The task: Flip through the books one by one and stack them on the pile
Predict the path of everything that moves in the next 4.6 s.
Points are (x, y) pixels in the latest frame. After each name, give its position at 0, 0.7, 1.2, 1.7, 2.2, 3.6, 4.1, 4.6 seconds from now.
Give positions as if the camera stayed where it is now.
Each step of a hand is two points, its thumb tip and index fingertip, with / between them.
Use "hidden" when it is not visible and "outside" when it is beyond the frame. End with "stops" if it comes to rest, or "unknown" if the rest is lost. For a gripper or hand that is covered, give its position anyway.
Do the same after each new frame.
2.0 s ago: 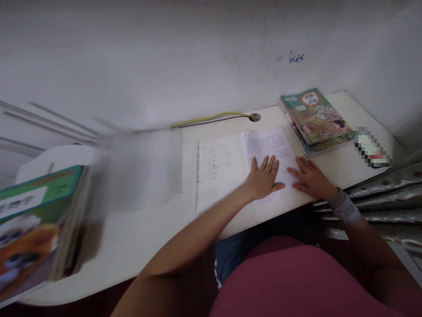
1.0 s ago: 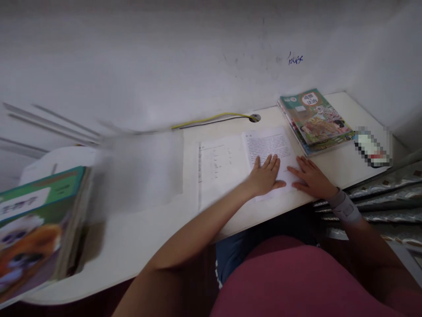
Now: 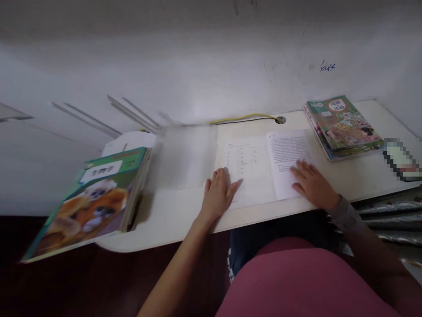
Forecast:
clear plastic book cover: (223, 166) (221, 165) (222, 165) (222, 165) (223, 165) (223, 165) (212, 173) (212, 173)
left hand: (234, 185)/(224, 170) (230, 188)/(217, 172) (230, 188)/(218, 173) (230, 187)/(219, 174) (230, 187)/(219, 174) (231, 187)/(220, 174) (232, 188)/(231, 178) (222, 178)/(226, 174)
right hand: (295, 186)/(290, 172) (275, 194)/(275, 172) (278, 194)/(277, 173) (280, 194)/(279, 173) unknown

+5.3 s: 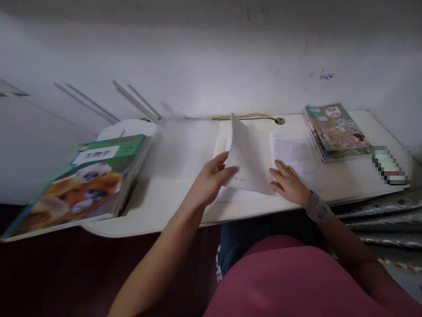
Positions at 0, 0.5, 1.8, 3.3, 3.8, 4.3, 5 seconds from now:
blue physics textbook: (269, 165) (280, 160) (287, 164) stops
clear plastic book cover: (218, 154) (218, 154) (218, 154) (218, 154) (218, 154) (218, 154) (224, 165)
left hand: (241, 169)/(244, 156) (317, 172)/(315, 170) (268, 186)/(259, 168) (247, 189)/(241, 170) (243, 184)/(240, 170) (244, 187)/(240, 171) (239, 186)/(243, 175)
right hand: (271, 185)/(269, 170) (327, 152)/(307, 146) (253, 162)/(251, 154) (253, 192)/(250, 171) (250, 191)/(249, 170) stops

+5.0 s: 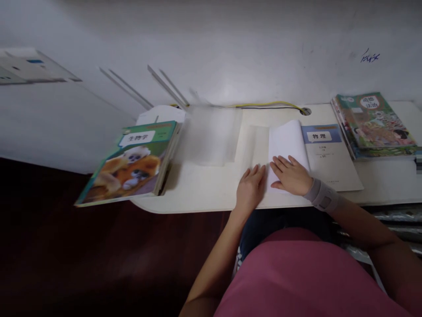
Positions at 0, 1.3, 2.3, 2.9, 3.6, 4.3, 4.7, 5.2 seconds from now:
blue physics textbook: (310, 158) (306, 158) (304, 157) (302, 158) stops
clear plastic book cover: (257, 156) (254, 156) (253, 156) (252, 157) (250, 157) (249, 157) (246, 162) (246, 162)
left hand: (263, 177)/(266, 166) (271, 181)/(267, 167) (271, 181)/(266, 167) (270, 181)/(267, 168) (269, 180)/(266, 168) (268, 179)/(264, 165) (310, 191)/(293, 166) (309, 194)/(291, 168)
right hand: (271, 184)/(270, 163) (266, 160)/(267, 143) (275, 179)/(272, 159) (273, 179)/(271, 159) (281, 161)/(278, 147) (285, 157)/(284, 140) stops

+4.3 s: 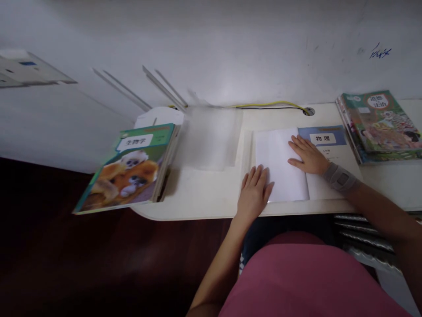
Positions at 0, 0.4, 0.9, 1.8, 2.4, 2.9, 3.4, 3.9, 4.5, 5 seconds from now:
left hand: (270, 184)/(266, 170) (315, 198)/(296, 171) (314, 201)/(294, 172) (317, 209)/(298, 177) (315, 199)/(295, 172) (251, 180)/(243, 159) (259, 186)/(252, 170) (264, 190)/(252, 171) (260, 173)/(249, 151) (263, 180)/(250, 159)
right hand: (288, 161)/(287, 143) (291, 158)/(288, 143) (289, 160)/(289, 143) (288, 162)/(288, 145) (283, 154)/(284, 139) (267, 170)/(262, 157) (252, 198)/(249, 201) (252, 186)/(237, 167) (246, 143)/(239, 134) (247, 142)/(239, 134)

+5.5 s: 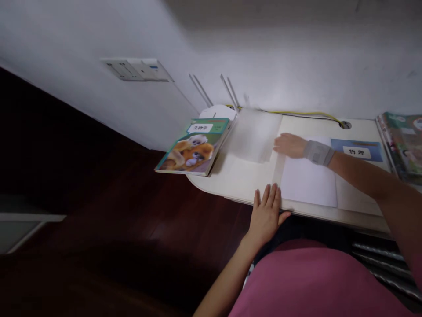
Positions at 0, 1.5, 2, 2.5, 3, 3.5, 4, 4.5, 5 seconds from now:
blue physics textbook: (334, 172) (358, 173) (328, 171) (329, 170) (327, 169) (327, 169) (328, 170) (331, 170) (333, 171)
clear plastic book cover: (278, 166) (357, 173) (327, 171) (328, 170) (327, 169) (327, 169) (328, 170) (331, 170) (333, 171)
left hand: (289, 212)/(280, 190) (371, 176)/(356, 156) (337, 176)/(330, 156) (344, 230)/(358, 207) (343, 234)/(357, 206) (344, 233)/(358, 205) (318, 166)/(315, 150) (313, 189)/(308, 169) (322, 188)/(315, 175)
right hand: (280, 151)/(275, 151) (399, 174)/(383, 167) (364, 177)/(350, 171) (315, 183)/(302, 175) (306, 142)/(301, 133) (335, 162)/(327, 151) (341, 170)/(340, 156) (354, 204)/(352, 183) (356, 203)/(352, 184)

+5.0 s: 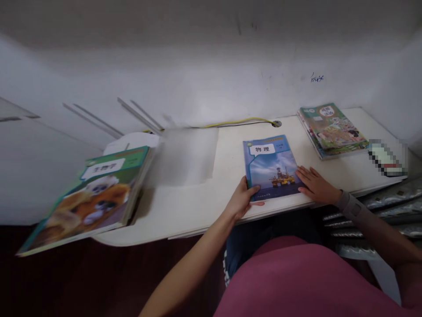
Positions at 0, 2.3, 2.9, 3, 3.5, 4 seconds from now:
blue physics textbook: (272, 167) (332, 124) stops
clear plastic book cover: (272, 167) (332, 124) stops
clear plastic book cover: (187, 157) (187, 157) (188, 156) (188, 156) (188, 160) (220, 116)
left hand: (263, 187)/(257, 178) (320, 134)/(311, 127) (212, 167)/(209, 155) (206, 170)/(205, 163) (183, 168)/(188, 155) (220, 163)/(219, 137)
right hand: (299, 188)/(293, 173) (355, 135)/(359, 128) (262, 170)/(263, 156) stops

